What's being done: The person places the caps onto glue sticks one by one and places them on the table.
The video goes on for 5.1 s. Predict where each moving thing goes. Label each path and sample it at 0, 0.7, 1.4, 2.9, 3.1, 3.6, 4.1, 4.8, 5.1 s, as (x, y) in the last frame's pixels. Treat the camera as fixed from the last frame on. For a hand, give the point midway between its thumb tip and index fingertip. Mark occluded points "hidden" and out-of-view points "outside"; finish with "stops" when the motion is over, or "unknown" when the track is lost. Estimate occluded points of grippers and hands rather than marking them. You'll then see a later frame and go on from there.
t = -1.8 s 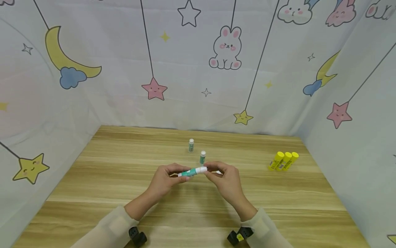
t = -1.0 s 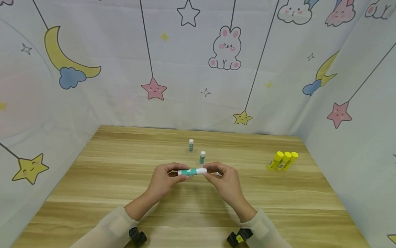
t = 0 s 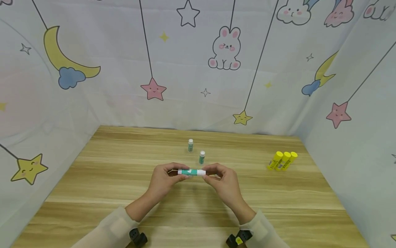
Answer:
teal and white glue stick: (190, 172) (191, 173) (193, 175) (216, 167) (223, 165) (240, 164) (259, 163) (265, 165) (265, 165)
small white glue cap: (202, 172) (202, 173) (204, 175) (226, 166) (232, 164) (247, 160) (263, 157) (268, 159) (269, 158)
left hand: (186, 171) (187, 172) (189, 174) (182, 165) (181, 164) (179, 164) stops
right hand: (199, 172) (199, 173) (200, 173) (223, 164) (229, 162) (243, 157) (256, 155) (262, 157) (263, 156)

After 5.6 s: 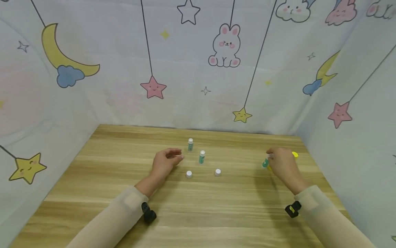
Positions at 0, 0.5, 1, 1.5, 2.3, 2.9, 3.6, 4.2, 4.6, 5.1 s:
teal and white glue stick: (265, 163) (255, 166) (250, 168) (247, 167) (267, 164) stops
left hand: (179, 152) (181, 149) (185, 146) (185, 146) (187, 146) (189, 144) (189, 145) (187, 145) (187, 146) (187, 148)
right hand: (263, 154) (255, 158) (247, 164) (244, 164) (264, 155) (265, 155) (264, 155) (256, 157) (244, 159) (232, 164)

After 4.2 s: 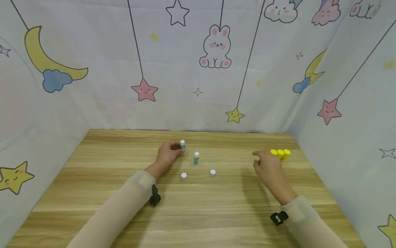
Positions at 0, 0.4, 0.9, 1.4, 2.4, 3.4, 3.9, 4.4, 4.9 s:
teal and white glue stick: (183, 146) (183, 147) (182, 150) (177, 153) (179, 164) (180, 171) stops
small white glue cap: (212, 173) (212, 173) (212, 173) (212, 173) (212, 173) (206, 173) (205, 172) (203, 172) (202, 172)
left hand: (181, 146) (181, 148) (180, 150) (175, 154) (176, 165) (175, 172) stops
right hand: (249, 157) (238, 159) (226, 165) (215, 168) (205, 171) (203, 172) (202, 171) (199, 172) (198, 172)

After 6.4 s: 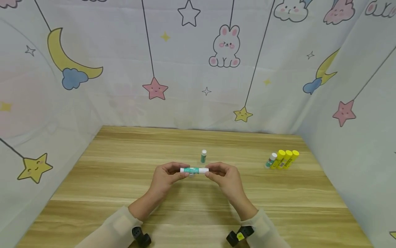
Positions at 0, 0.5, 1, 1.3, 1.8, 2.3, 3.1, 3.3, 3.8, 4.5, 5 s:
teal and white glue stick: (192, 170) (193, 171) (194, 172) (194, 172) (195, 172) (195, 172) (210, 167) (220, 165) (235, 163) (254, 160) (263, 163)
small white glue cap: (205, 170) (205, 171) (205, 172) (205, 172) (206, 172) (206, 172) (221, 166) (230, 163) (244, 159) (259, 156) (265, 157)
left hand: (185, 169) (187, 169) (188, 170) (188, 171) (190, 171) (190, 171) (191, 167) (191, 165) (192, 159) (197, 155) (201, 155)
right hand: (202, 170) (202, 170) (203, 171) (203, 171) (203, 171) (202, 171) (217, 165) (227, 161) (240, 157) (254, 153) (261, 153)

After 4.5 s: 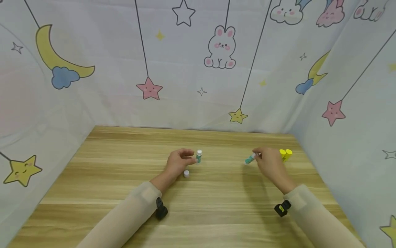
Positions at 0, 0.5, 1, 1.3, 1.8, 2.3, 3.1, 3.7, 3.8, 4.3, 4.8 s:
teal and white glue stick: (249, 160) (257, 162) (259, 162) stops
teal and white glue stick: (199, 156) (199, 156) (199, 155) (200, 156) (200, 156) (200, 156) (199, 156) (194, 165) (194, 167) (183, 169) (174, 170)
small white glue cap: (254, 156) (259, 157) (260, 156) (262, 156) (262, 157) (263, 156) stops
left hand: (193, 155) (196, 155) (198, 156) (197, 157) (198, 158) (197, 157) (197, 157) (192, 167) (191, 169) (181, 172) (173, 172)
right hand: (249, 153) (255, 153) (257, 153) (258, 154) (257, 152) (247, 158) (217, 170) (203, 170) (201, 170) (186, 170) (181, 173)

